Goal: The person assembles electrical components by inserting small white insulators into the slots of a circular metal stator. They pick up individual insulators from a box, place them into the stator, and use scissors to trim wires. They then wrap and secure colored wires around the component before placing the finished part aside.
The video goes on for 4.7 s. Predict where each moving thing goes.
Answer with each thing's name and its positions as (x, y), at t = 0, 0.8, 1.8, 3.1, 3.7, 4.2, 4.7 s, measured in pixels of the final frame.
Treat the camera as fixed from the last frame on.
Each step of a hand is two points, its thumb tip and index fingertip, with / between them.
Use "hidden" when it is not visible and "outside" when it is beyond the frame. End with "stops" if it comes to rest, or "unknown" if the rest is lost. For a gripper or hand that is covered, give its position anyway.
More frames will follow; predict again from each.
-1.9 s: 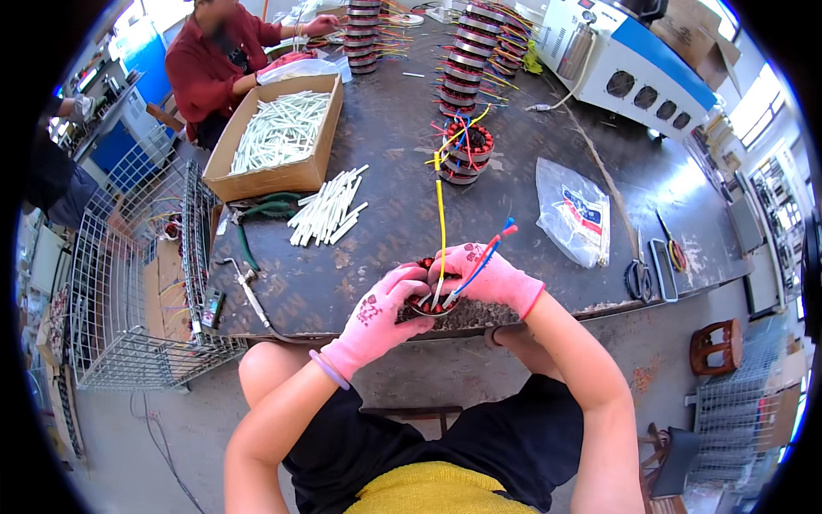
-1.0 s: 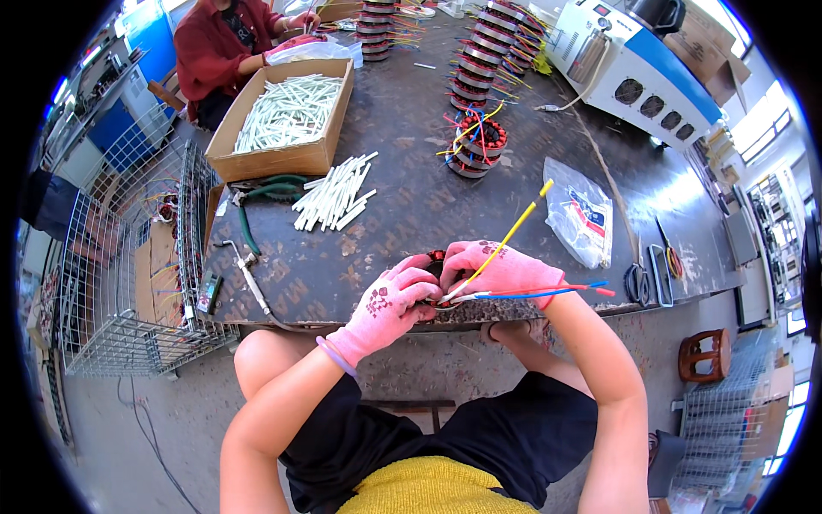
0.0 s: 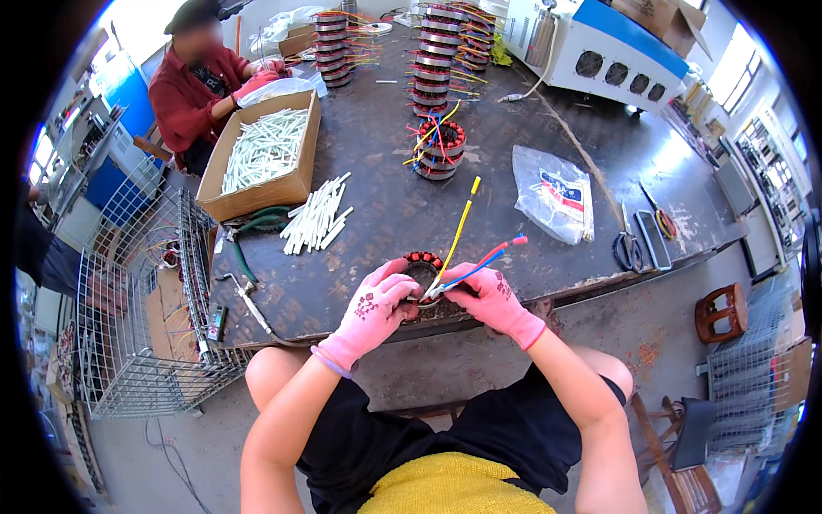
bunch of white cable ties: (588, 212) (588, 212) (588, 212) (580, 206) (576, 211) (573, 224) (570, 224)
left hand: (412, 312)/(416, 294) (400, 300)/(409, 289) (410, 301)/(416, 284) stops
right hand: (448, 295)/(440, 280) (436, 300)/(428, 283) (499, 296)/(494, 281) (562, 246)/(565, 225) (565, 252)/(560, 238) (571, 269)/(569, 255) (556, 286)/(561, 266)

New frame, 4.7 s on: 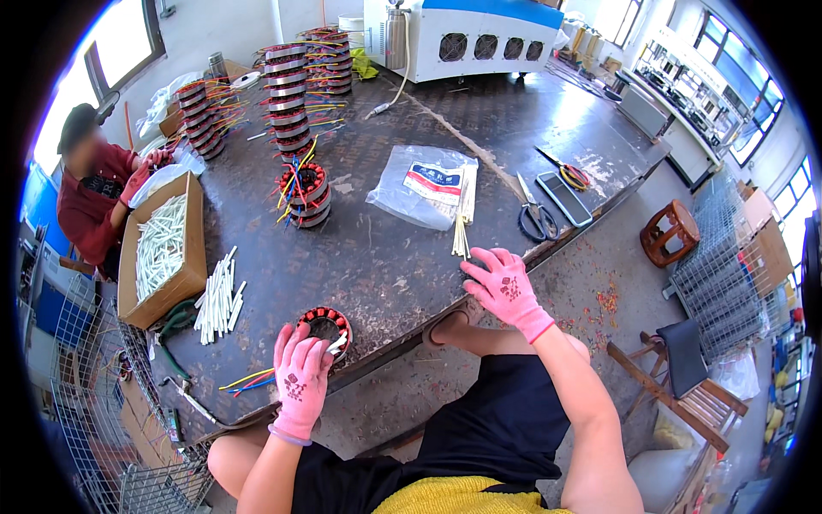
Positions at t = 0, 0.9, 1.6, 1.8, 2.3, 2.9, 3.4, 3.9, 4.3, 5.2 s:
white cable tie: hidden (430, 312) (362, 381) (347, 367) (342, 353) (345, 357) (350, 353) (348, 364) (352, 358) (315, 316)
right hand: (469, 288)/(468, 265) (462, 341)/(457, 334) (387, 418)/(380, 408) (367, 403)/(361, 389) (346, 378)/(338, 377) (351, 370)/(348, 378) (344, 351)/(343, 367) (342, 350)/(337, 340) (356, 351)/(344, 331) (320, 319)/(326, 322)

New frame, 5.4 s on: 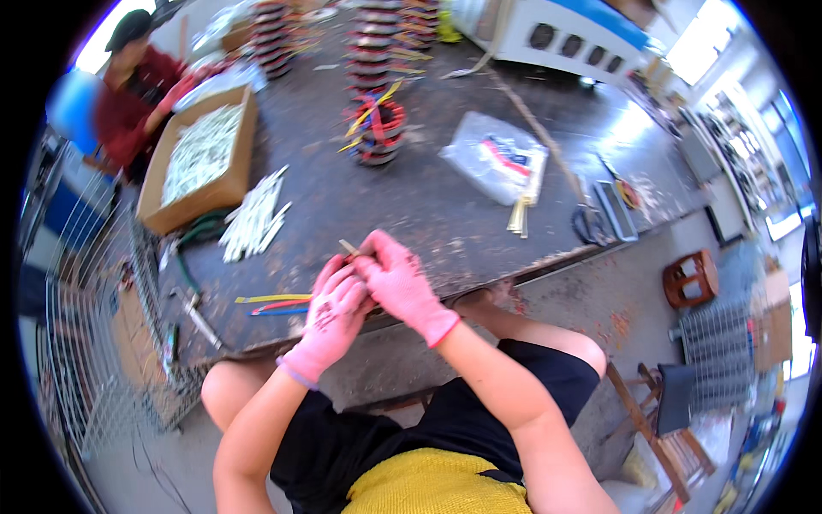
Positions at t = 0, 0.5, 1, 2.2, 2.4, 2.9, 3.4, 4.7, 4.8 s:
stator with red coils and colored wires: (360, 267) (369, 279) (369, 277) (380, 274) stops
white cable tie: (351, 249) hidden hidden (411, 288) (416, 287) (424, 286) stops
white cable tie: hidden (520, 225) (521, 227) (436, 343) (412, 347) (414, 348) (410, 345) (397, 304) (396, 304)
left hand: (371, 303)/(373, 289) (363, 301)/(368, 290) (362, 299)/(369, 290) (373, 311)/(377, 285) (376, 306)/(378, 291) (380, 306)/(380, 294) (373, 304)/(381, 293) (377, 311)/(393, 291) (376, 312)/(391, 292)
right hand: (361, 259)/(362, 259) (528, 244)/(525, 234) (527, 260)/(524, 241) (460, 385)/(462, 384) (428, 393)/(428, 387) (426, 388)/(424, 375) (416, 389)/(419, 372) (398, 317)/(391, 326) (398, 317)/(391, 325)

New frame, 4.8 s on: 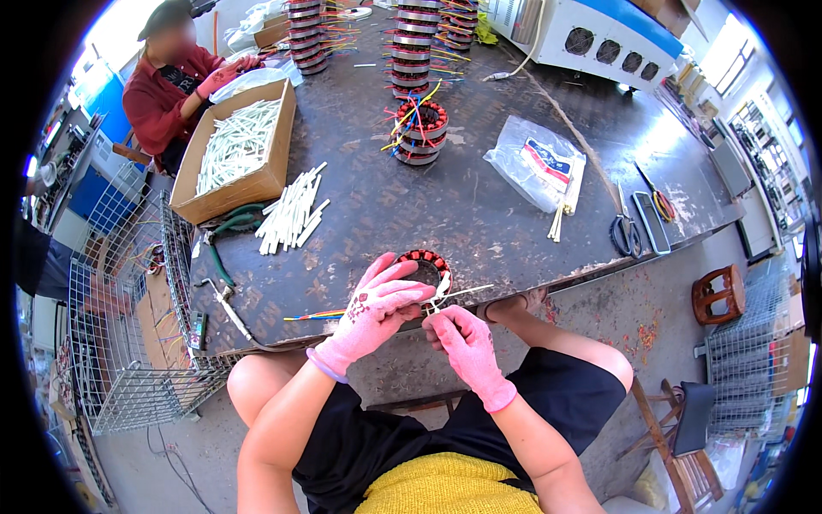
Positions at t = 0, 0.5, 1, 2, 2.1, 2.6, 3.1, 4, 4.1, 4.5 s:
white cable tie: (464, 292) (466, 291) (467, 291) (467, 292) (458, 278) (467, 265) hidden hidden hidden hidden
white cable tie: (433, 306) (434, 305) (435, 306) (434, 301) (431, 315) (434, 300) (449, 306) (421, 284) stops
left hand: (411, 312)/(429, 294) (413, 311)/(431, 294) (415, 311)/(431, 293) (422, 310)/(432, 294) (426, 311)/(432, 294) (427, 305)/(431, 295) (418, 298)/(427, 279) (420, 318)/(421, 294) stops
right hand: (434, 319)/(426, 327) (433, 318)/(425, 326) (434, 321)/(424, 328) (432, 308)/(433, 316) (442, 311)/(448, 305) (448, 299)/(445, 288) (435, 311)/(434, 305) (544, 238)/(543, 225) (566, 243)/(567, 234) (541, 256)/(541, 248)

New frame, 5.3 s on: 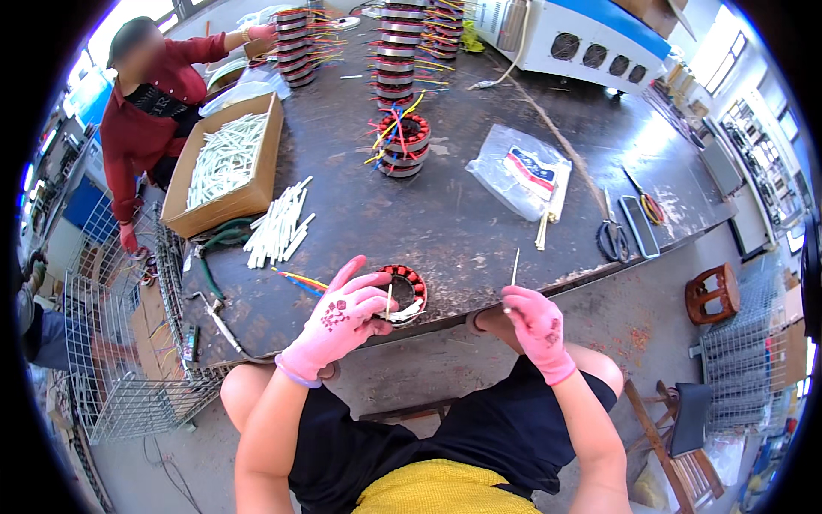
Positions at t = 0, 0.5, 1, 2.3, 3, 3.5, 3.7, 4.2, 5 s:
white cable tie: (389, 301) (386, 302) (385, 304) (386, 329) (390, 341) stops
white cable tie: (515, 272) (448, 342) (444, 344) (417, 318) stops
left hand: (386, 330)/(392, 310) (397, 335)/(396, 309) (396, 337)/(397, 310) (402, 335)/(415, 302) stops
right hand: (504, 312)/(507, 300) (473, 367)/(470, 364) (466, 373)/(463, 369) (428, 320)/(418, 318) (429, 320)/(422, 321) (433, 322)/(425, 324) (431, 320)/(423, 323) (432, 320)/(424, 323) (425, 316)/(427, 326)

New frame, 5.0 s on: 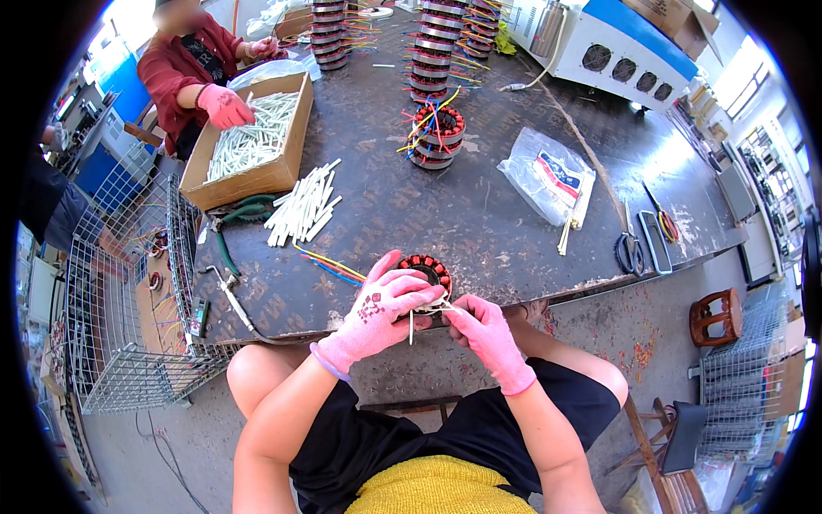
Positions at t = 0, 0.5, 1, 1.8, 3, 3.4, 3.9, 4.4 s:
stator with red coils and colored wires: (424, 281) (424, 277) (427, 279) (423, 279) (426, 291) (406, 273) (411, 274) (412, 277)
white cable tie: hidden hidden (443, 288) hidden hidden hidden (368, 268) (359, 282)
white cable tie: (411, 326) (443, 284) (442, 270) (448, 314) (406, 336) (385, 302) (359, 258) (357, 260)
white cable tie: (441, 306) (446, 300) (456, 293) (437, 259) hidden hidden (389, 291) (338, 311)
dark-handled scissors: (628, 243) (628, 243) (628, 243) (628, 243) (637, 251) (566, 316) (442, 364) (432, 355)
left hand: (427, 326)/(444, 293) (437, 312)/(438, 295) (442, 308)/(439, 294) (437, 323)/(431, 302) (417, 328)/(434, 306) (376, 297)/(400, 274) (393, 306)/(384, 287) (362, 299)/(375, 303)
right hand: (447, 309)/(448, 319) (451, 308)/(449, 291) (475, 279)/(471, 272) (439, 276)/(441, 279) (631, 249)/(629, 254) (566, 334)/(542, 325) (454, 375)/(441, 402) (444, 361)/(429, 395)

